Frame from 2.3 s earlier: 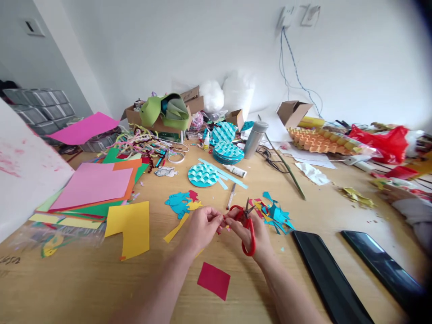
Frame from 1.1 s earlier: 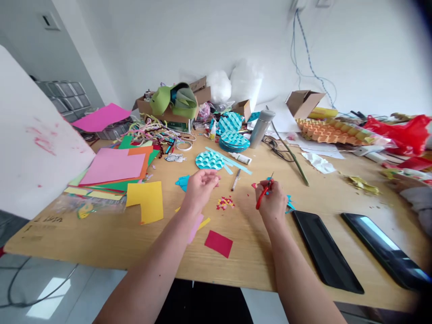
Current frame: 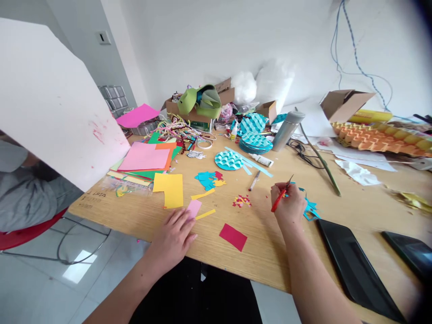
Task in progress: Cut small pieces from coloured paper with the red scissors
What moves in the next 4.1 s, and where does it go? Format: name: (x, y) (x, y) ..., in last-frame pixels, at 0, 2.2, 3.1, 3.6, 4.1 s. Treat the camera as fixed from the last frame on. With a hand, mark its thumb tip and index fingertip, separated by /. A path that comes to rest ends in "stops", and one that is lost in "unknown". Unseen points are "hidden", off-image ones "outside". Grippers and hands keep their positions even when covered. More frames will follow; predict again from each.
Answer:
red scissors: (281, 194) (269, 199) hidden hidden (201, 166)
notched yellow paper: (170, 188) (178, 192) stops
large light pink paper sheet: (144, 157) (144, 157) (144, 157) (144, 154) (136, 152)
left hand: (195, 235)/(198, 221) (179, 221)/(183, 213) (154, 188)/(158, 183) (153, 173)/(158, 166) (145, 161)/(146, 165)
right hand: (277, 188)/(275, 187) (260, 193)/(262, 195) unknown

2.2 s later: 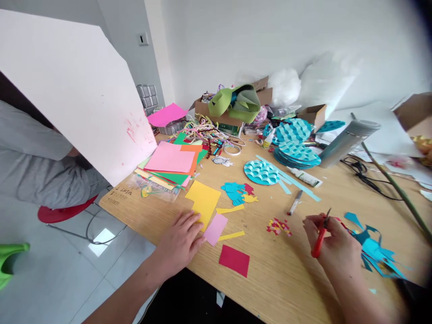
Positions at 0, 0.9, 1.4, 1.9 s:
red scissors: (321, 234) hidden hidden (233, 178)
large light pink paper sheet: (171, 158) (171, 158) (171, 155) (162, 152)
left hand: (203, 238)/(206, 228) (179, 195)/(184, 189) (177, 176)/(182, 168) (170, 162)/(171, 166)

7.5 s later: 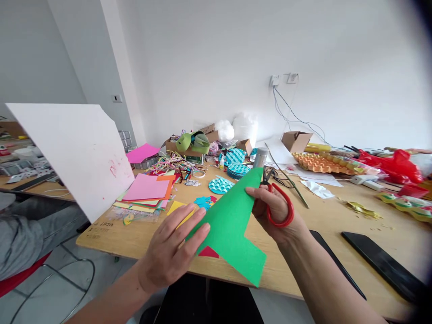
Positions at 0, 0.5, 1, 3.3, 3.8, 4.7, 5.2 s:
red scissors: (273, 199) (270, 190) (268, 217) (295, 212) (263, 218) (259, 221) (262, 234)
green paper sheet: (231, 223) (220, 205) (196, 211) (195, 211) (209, 228) stops
left hand: (194, 247)/(209, 236) (157, 223)/(197, 208) (164, 199)/(174, 188) unknown
right hand: (246, 189)/(258, 196) (237, 181)/(237, 181) (251, 200)/(244, 213) (257, 203)/(268, 215) (245, 212)/(261, 220) (243, 213)/(252, 224) (243, 225)/(255, 236)

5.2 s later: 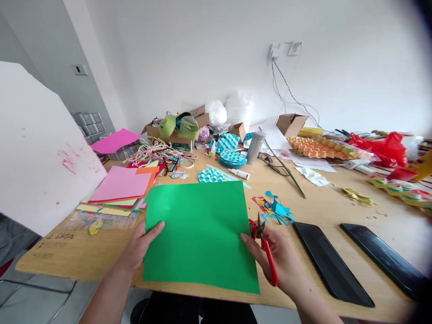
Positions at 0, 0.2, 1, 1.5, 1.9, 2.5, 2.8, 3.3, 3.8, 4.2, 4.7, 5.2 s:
red scissors: (265, 247) (273, 247) (265, 245) (267, 281) (263, 296) (257, 288) stops
green paper sheet: (197, 234) (199, 231) (192, 230) (172, 215) (177, 215) (175, 214) (177, 216) stops
left hand: (165, 223)/(168, 212) (153, 223)/(158, 207) (158, 236)/(162, 226) (145, 229)/(145, 216) (155, 230)/(153, 220) stops
right hand: (240, 235)/(254, 248) (246, 235)/(259, 251) (242, 233)/(251, 245) (252, 269)/(243, 279) (242, 273)/(241, 304) (235, 264)/(237, 293) (234, 262)/(237, 291) (234, 262)/(238, 289) stops

